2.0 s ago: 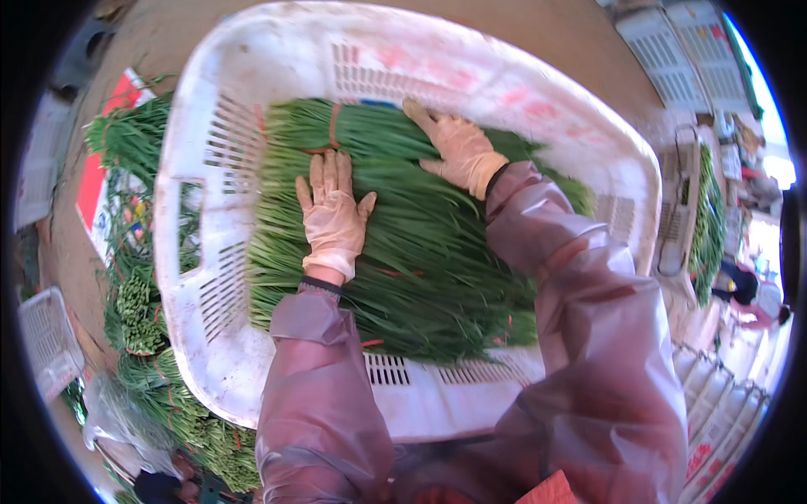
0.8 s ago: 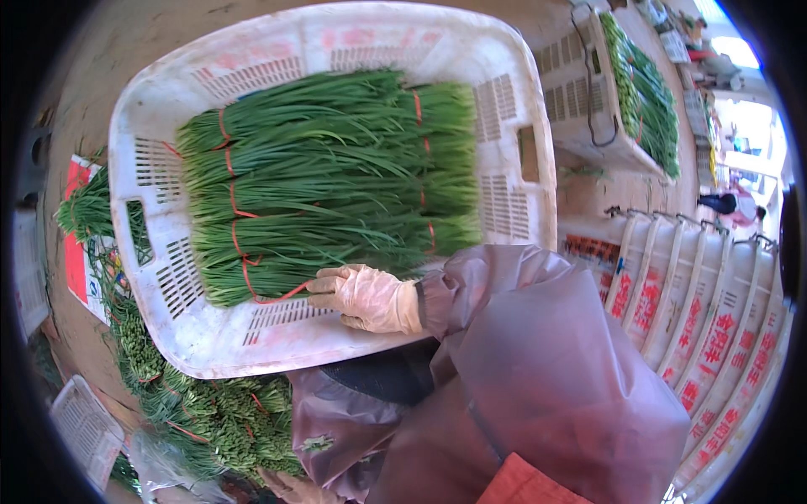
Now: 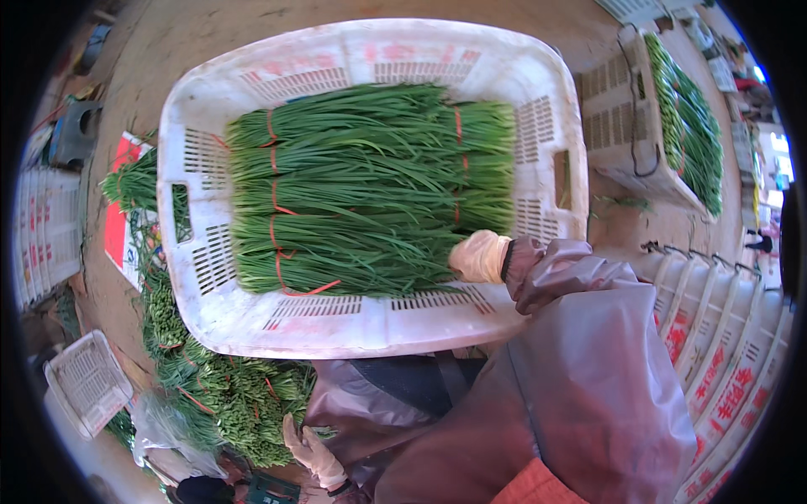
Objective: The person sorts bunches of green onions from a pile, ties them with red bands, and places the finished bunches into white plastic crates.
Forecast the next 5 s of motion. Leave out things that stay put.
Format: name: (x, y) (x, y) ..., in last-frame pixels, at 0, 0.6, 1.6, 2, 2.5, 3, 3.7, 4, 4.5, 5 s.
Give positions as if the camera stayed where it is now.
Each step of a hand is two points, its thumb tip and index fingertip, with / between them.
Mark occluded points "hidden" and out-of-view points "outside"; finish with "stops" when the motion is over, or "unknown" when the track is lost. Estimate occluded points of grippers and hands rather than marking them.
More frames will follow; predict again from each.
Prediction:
green onion bunch with red band: (330, 113) (325, 120) (230, 242) (334, 184) (270, 213) (368, 92) (419, 99) (390, 102) stops
left hand: (305, 429)/(287, 418) (319, 426)/(306, 418) (232, 264)/(179, 248) (353, 230)/(309, 166) (302, 242)/(245, 210) (368, 125)/(396, 28) (388, 298)/(380, 258) (352, 304)/(336, 272) (301, 307)/(272, 294) (312, 282)/(290, 279)
right hand: (464, 268)/(465, 264) (281, 135)/(274, 116) (316, 178)/(305, 154) (330, 111)/(329, 109) (411, 114)/(439, 124) (420, 150)/(436, 150) (437, 120)/(443, 96) (447, 117)/(446, 84) (293, 156)/(272, 120) (305, 140)/(296, 108)

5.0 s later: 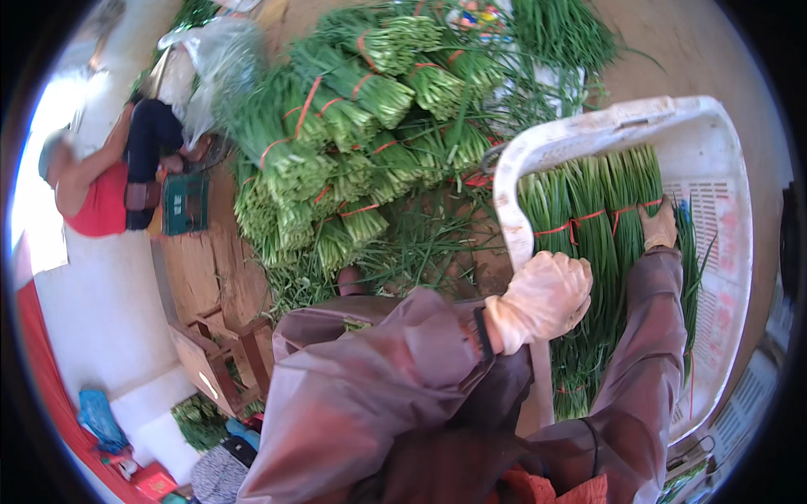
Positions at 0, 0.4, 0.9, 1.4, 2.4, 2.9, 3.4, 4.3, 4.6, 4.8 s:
green onion bunch with red band: (269, 136) (269, 136) (297, 134) (244, 222) (281, 372) (296, 377) (302, 420) (279, 386) (282, 375) (273, 373)
left hand: (583, 297)/(578, 266) (461, 339)/(478, 313) (268, 222)/(272, 215) (281, 252)/(300, 226) (327, 421)/(340, 386) (278, 398)/(348, 404) (283, 437)/(313, 410) (318, 435)/(262, 349) (315, 423)/(263, 347) (312, 415)/(259, 359)
right hand: (640, 207)/(663, 192) (621, 191)/(626, 169) (330, 181)/(340, 113) (301, 314)/(319, 234) (210, 388)/(115, 366) (175, 84)/outside (318, 412)/(258, 384) (240, 458)/(208, 435) unknown

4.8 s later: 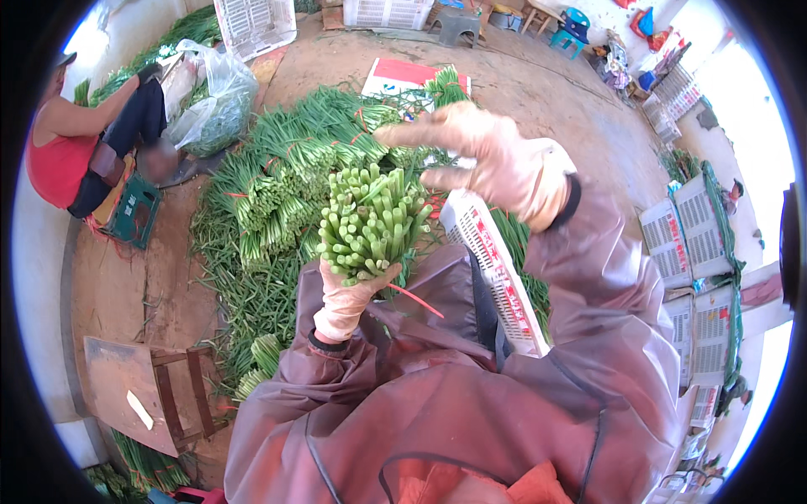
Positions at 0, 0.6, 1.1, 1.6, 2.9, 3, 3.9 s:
green onion bunch with red band: (372, 229) (339, 230) (346, 230) (351, 226) (339, 228) (331, 232) (281, 203)
left hand: (397, 270)/(361, 219) (371, 260)/(344, 225) (384, 264)/(346, 219) (382, 248)/(347, 216) (366, 250)/(334, 224) (357, 249)/(326, 225) (287, 218)/(268, 182)
right hand: (428, 179)/(395, 138) (414, 181)/(385, 114) (377, 203)/(351, 180) (404, 12)/outside outside/(355, 4) outside (318, 242)/(317, 143)

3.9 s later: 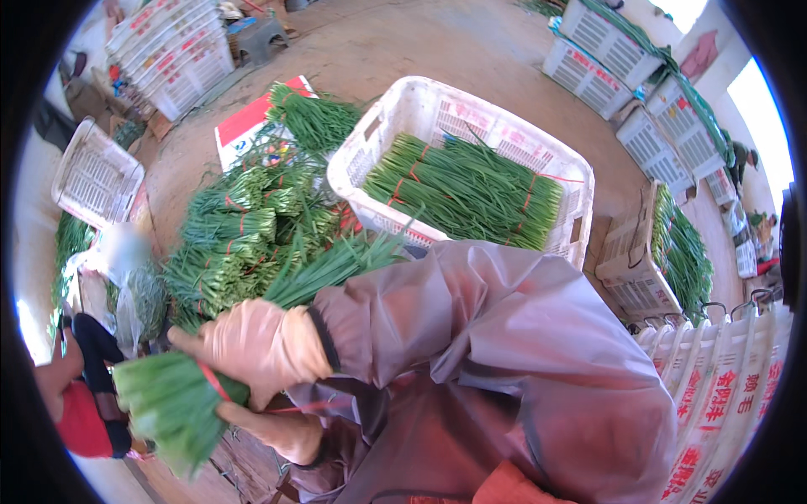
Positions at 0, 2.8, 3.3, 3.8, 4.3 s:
green onion bunch with red band: (221, 365) (508, 210) hidden hidden hidden
green onion bunch with red band: hidden hidden (222, 258) (222, 258) (269, 249)
left hand: (222, 412)/(192, 381) (329, 230)/(309, 214) (249, 343)/(253, 333) (235, 329)/(228, 325) (243, 313)/(256, 296)
right hand: (258, 402)/(188, 329) (536, 214)/(537, 193) (399, 166)/(387, 158) (222, 299)/(206, 251) (266, 302)/(259, 281)

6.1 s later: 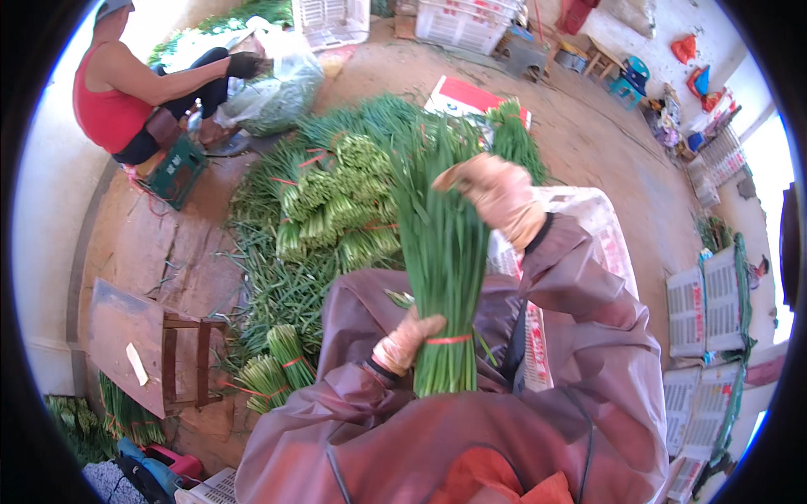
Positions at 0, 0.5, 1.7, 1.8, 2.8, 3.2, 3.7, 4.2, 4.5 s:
green onion bunch with red band: (444, 277) (407, 233) (370, 238) (360, 235) (341, 254) (341, 259) (348, 264) (302, 266) (302, 245)
left hand: (441, 320)/(461, 302) (411, 257)/(423, 246) (393, 242)/(430, 253) (385, 241)/(422, 252) (323, 256)/(340, 228) (334, 265)/(353, 237) (312, 262)/(351, 237) (354, 252)/(365, 242) (412, 239)/(418, 230)
right hand: (466, 185)/(452, 181) (428, 294)/(420, 261) (446, 304)/(443, 284) (447, 295)/(450, 284) (408, 288)/(408, 280) (424, 279)/(424, 277) (466, 311)/(465, 290) (394, 268)/(405, 263) (400, 268)/(405, 256)

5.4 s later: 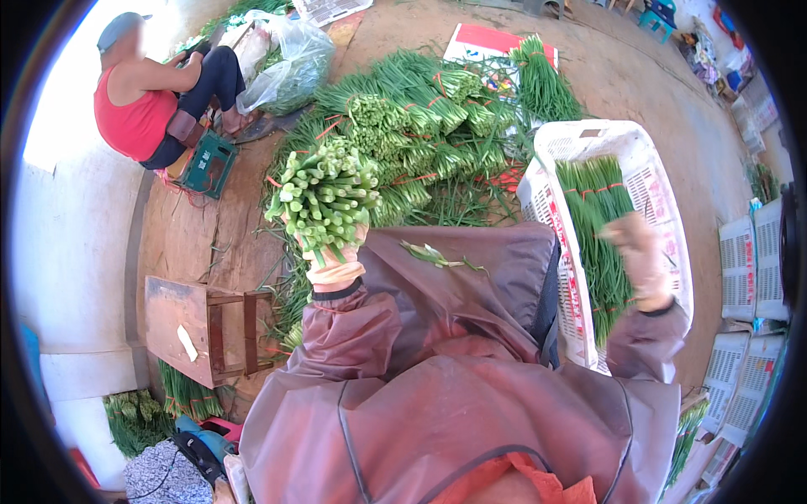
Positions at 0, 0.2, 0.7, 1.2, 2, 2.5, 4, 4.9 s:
green onion bunch with red band: (324, 198) (331, 205) (341, 202) (321, 197) (321, 218) (292, 231) (605, 234) (619, 254)
left hand: (286, 210)/(311, 175) (288, 209)/(319, 178) (311, 204)/(369, 181) (332, 208)/(374, 192) (304, 230)/(363, 200) (255, 236)/(284, 205) (583, 115)/(584, 112) (436, 168)/(436, 159)
right hand: (614, 239)/(610, 231) (496, 232)/(481, 202) (467, 210)/(456, 187) (433, 224)/(428, 207) (447, 226)/(442, 210) (535, 235)/(547, 228) (612, 316)/(635, 266) (600, 305)/(601, 282)

